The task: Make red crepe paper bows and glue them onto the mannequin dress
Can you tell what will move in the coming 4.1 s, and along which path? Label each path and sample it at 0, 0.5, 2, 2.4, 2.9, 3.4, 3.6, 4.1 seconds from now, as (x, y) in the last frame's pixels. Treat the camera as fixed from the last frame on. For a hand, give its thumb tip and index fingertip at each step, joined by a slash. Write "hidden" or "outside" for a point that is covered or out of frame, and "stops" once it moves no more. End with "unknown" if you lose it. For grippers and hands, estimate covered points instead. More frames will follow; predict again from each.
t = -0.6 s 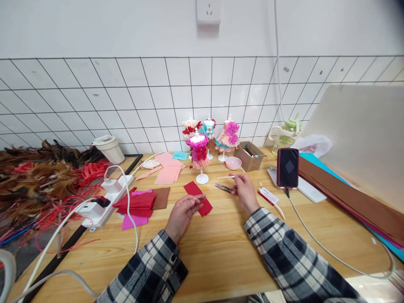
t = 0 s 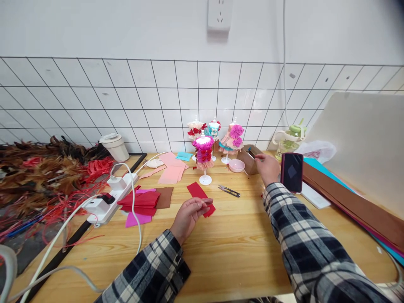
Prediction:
thin twist tie: (203, 201) (203, 199) (208, 203) (210, 203) (211, 206) (211, 206) (212, 208) (213, 209)
left hand: (202, 204)/(204, 207) (197, 202)/(198, 205) (203, 205)/(203, 209) (203, 206)/(203, 209) (206, 206)/(205, 211) (211, 207)/(210, 211) (209, 205)/(208, 212) (211, 208)/(213, 213)
right hand: (257, 159)/(257, 156) (216, 205)/(209, 187) (215, 205)/(210, 194) (213, 207)/(210, 202) (215, 206)/(216, 207) (214, 211)/(212, 208) (216, 210)/(210, 199) (229, 200)/(224, 193)

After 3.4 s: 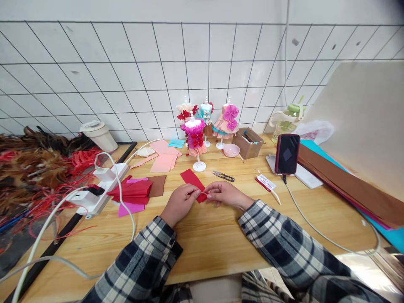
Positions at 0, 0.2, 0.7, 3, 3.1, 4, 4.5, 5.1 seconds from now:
right hand: (206, 198)/(204, 195) (208, 197)/(202, 186) (221, 186)/(216, 179) (235, 181)/(234, 181) (235, 180)/(234, 180) (241, 177)/(239, 177) (203, 199)/(202, 200) (206, 201)/(205, 202)

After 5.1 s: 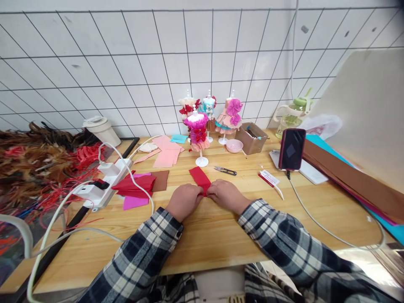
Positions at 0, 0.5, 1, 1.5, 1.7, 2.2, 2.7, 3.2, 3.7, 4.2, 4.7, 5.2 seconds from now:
red crepe paper strip: (201, 180) (200, 182) (203, 181) (203, 182) (202, 182) (200, 183) (203, 184) (204, 184) (206, 184) (206, 187) stops

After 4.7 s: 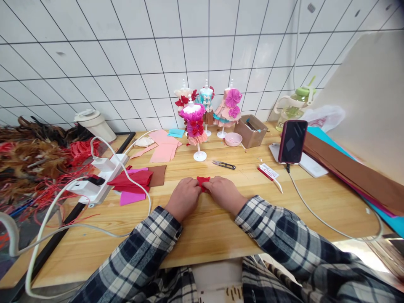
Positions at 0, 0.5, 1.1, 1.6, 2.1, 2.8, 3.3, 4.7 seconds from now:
red crepe paper strip: (203, 183) (202, 184) (202, 185) (203, 187) (204, 187) (203, 188) (204, 188) (190, 177)
left hand: (202, 191)/(200, 194) (203, 191)/(201, 193) (201, 191)/(201, 193) (202, 190)/(201, 192) (202, 189)/(199, 192) (201, 190)/(199, 192) (202, 190)/(201, 192) (191, 180)/(192, 182)
right hand: (207, 190)/(207, 191) (205, 189)/(207, 190) (206, 189)/(208, 190) (206, 188)/(207, 188) (205, 188)/(204, 185) (205, 188)/(205, 188) (206, 189)/(207, 189) (212, 176)/(210, 165)

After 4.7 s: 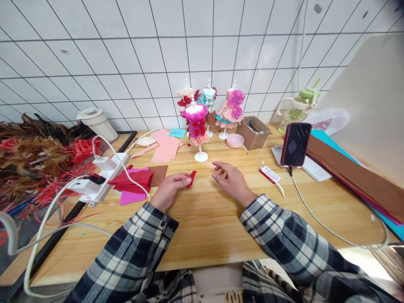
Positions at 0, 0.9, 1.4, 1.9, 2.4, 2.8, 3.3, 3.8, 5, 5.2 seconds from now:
red crepe paper strip: (191, 178) (201, 186) (202, 190) (203, 183) (207, 192) (206, 189) (205, 182) (201, 184) (202, 199) (202, 197)
left hand: (192, 181)/(193, 183) (200, 185)/(203, 186) (202, 189)/(203, 191) (201, 188)/(199, 190) (201, 190)/(204, 192) (201, 191)/(202, 192) (203, 187)/(202, 174) (197, 179)/(205, 176) (201, 196)/(204, 182) (206, 199)/(204, 203)
right hand: (213, 177)/(211, 166) (204, 182)/(205, 182) (205, 184)/(204, 181) (207, 182)/(204, 177) (204, 190)/(203, 186) (205, 196)/(203, 189) (209, 182)/(207, 181) (210, 178)/(206, 175) (205, 183)/(210, 181) (214, 173)/(215, 170)

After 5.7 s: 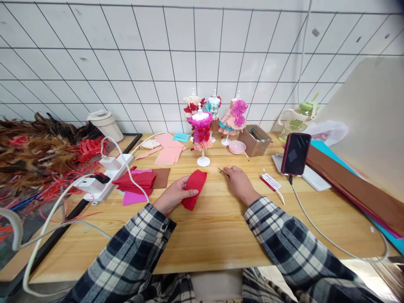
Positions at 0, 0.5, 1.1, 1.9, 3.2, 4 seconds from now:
black thread snips: (224, 173) (212, 188) (209, 190) stops
left hand: (200, 192)/(201, 180) (198, 186)/(197, 176) (202, 190)/(201, 177) (204, 191)/(203, 177) (204, 192)/(200, 170) (203, 190)/(202, 182)
right hand: (228, 177)/(223, 174) (214, 195)/(209, 194) (208, 188)/(210, 199) stops

